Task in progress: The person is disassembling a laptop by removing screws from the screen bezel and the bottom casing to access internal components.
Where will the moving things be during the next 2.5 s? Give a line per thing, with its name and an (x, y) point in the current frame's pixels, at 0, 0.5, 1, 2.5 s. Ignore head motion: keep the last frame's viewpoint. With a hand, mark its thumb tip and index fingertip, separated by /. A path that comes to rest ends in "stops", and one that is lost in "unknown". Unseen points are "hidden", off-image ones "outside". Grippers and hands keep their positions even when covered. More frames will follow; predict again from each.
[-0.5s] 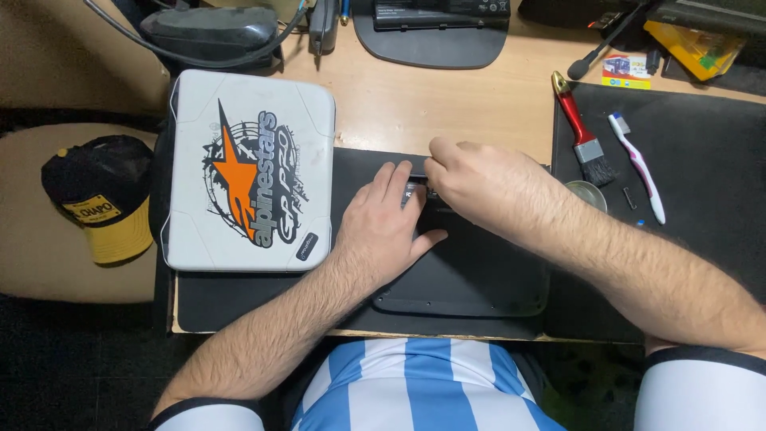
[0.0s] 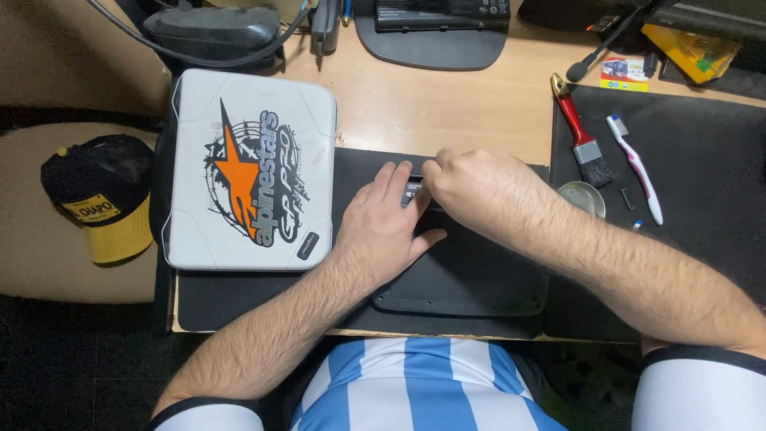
right hand: (450, 182)/(450, 176) (445, 181)/(443, 177) (585, 188)/(591, 183) (599, 191)/(604, 195)

